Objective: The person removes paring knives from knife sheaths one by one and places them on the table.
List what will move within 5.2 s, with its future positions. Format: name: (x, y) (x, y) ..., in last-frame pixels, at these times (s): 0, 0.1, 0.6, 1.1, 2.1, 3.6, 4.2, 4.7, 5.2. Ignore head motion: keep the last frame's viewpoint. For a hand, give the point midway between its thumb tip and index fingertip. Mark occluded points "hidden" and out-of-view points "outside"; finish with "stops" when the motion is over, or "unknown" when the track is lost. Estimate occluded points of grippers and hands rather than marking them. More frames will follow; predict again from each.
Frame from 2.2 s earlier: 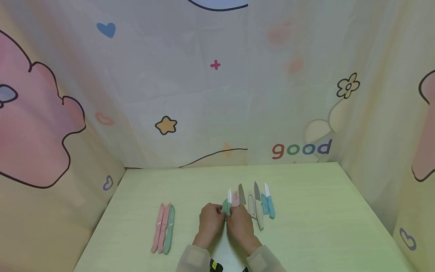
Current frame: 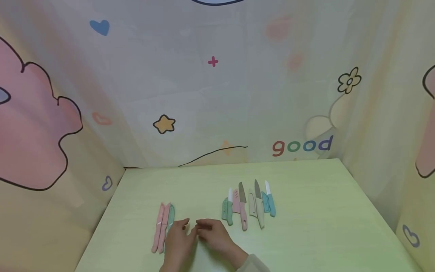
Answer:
green paring knife with white blade: (169, 227) (169, 227) (169, 227) (171, 226) (176, 229) (178, 225) (189, 222) (195, 221) (198, 225)
green knife sheath: (171, 214) (171, 214) (171, 214) (171, 214) (177, 213) (179, 210) (189, 204) (194, 202) (195, 204)
left hand: (195, 218) (193, 218) (181, 222) (179, 226) (180, 221) (182, 216) (191, 211) (197, 211) (198, 205)
right hand: (199, 220) (197, 220) (187, 223) (183, 225) (185, 224) (187, 222) (194, 217) (199, 219) (202, 223)

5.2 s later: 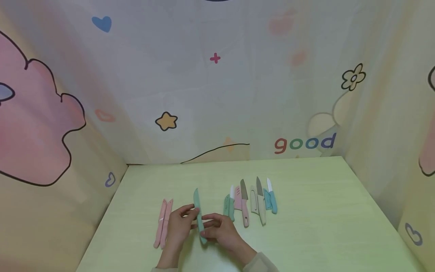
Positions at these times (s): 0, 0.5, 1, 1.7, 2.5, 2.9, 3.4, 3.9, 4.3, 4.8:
green paring knife with white blade: (200, 221) (206, 224) (213, 223) (226, 222) (235, 222) stops
green knife sheath: (197, 201) (203, 202) (211, 203) (225, 202) (234, 202) stops
left hand: (200, 202) (204, 198) (212, 198) (226, 197) (234, 197) stops
right hand: (204, 219) (208, 222) (213, 220) (225, 219) (233, 219) stops

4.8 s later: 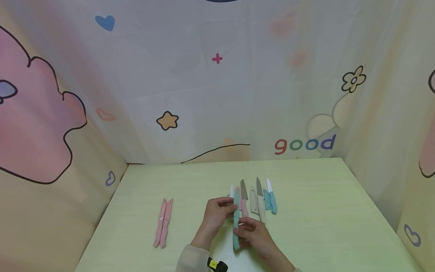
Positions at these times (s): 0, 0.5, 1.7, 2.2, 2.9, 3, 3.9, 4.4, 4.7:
green paring knife with white blade: (236, 224) (236, 224) (235, 226) (235, 227) (234, 229) (234, 229) (232, 235) (234, 232) (235, 229)
green knife sheath: (237, 202) (236, 203) (235, 202) (234, 201) (233, 199) (232, 198) (225, 193) (227, 201) (229, 205)
left hand: (237, 199) (236, 200) (235, 198) (235, 196) (233, 194) (233, 194) (226, 189) (227, 197) (229, 200)
right hand: (235, 220) (235, 221) (234, 224) (234, 225) (234, 226) (233, 227) (231, 233) (233, 229) (234, 226)

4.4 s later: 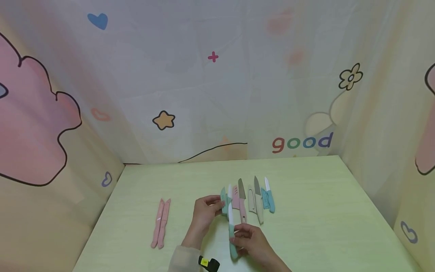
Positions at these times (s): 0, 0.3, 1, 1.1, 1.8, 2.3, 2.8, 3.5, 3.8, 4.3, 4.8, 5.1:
green paring knife with white blade: (232, 231) (233, 228) (235, 224) (235, 224) (237, 221) (237, 219) (237, 218) (234, 218) (231, 218) (226, 217) (224, 216) (222, 214)
green knife sheath: (224, 200) (226, 205) (229, 210) (229, 210) (231, 215) (232, 219) (232, 223) (229, 224) (226, 224) (221, 223) (219, 220) (217, 217)
left hand: (225, 196) (227, 200) (229, 204) (230, 205) (231, 208) (232, 212) (232, 216) (231, 216) (228, 216) (224, 217) (220, 214) (219, 211)
right hand: (231, 229) (232, 225) (234, 221) (234, 221) (235, 218) (236, 215) (236, 214) (233, 215) (231, 215) (226, 218) (224, 217) (223, 215)

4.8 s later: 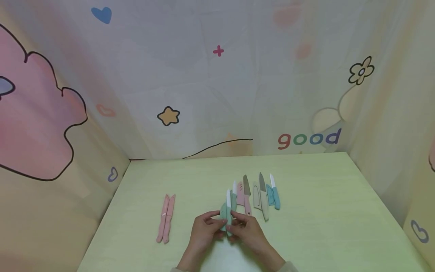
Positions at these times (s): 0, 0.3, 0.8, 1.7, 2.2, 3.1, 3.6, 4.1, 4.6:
green paring knife with white blade: (229, 213) (227, 210) (225, 202) stops
green knife sheath: (224, 216) (222, 213) (219, 207) stops
left hand: (225, 211) (224, 208) (221, 202) (218, 200) (217, 200) (218, 199) (218, 200) (215, 200) (202, 203)
right hand: (229, 213) (228, 211) (225, 203) (221, 202) (222, 206) (224, 208) (223, 206) (218, 204) (207, 210)

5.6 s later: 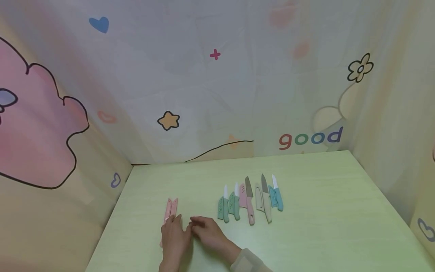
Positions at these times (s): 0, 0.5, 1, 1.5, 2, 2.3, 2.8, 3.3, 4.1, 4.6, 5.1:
pink paring knife with pink sheath: (173, 216) (173, 218) (177, 217) (181, 223) (185, 225) (188, 223) (193, 219) (195, 220) (206, 220) (220, 220) (233, 220)
left hand: (189, 214) (186, 217) (186, 214) (185, 214) (186, 211) (188, 209) (193, 206) (195, 200) (206, 200) (221, 198) (233, 197)
right hand: (194, 216) (190, 217) (190, 217) (190, 218) (192, 218) (193, 216) (197, 219) (199, 222) (209, 222) (222, 222) (234, 222)

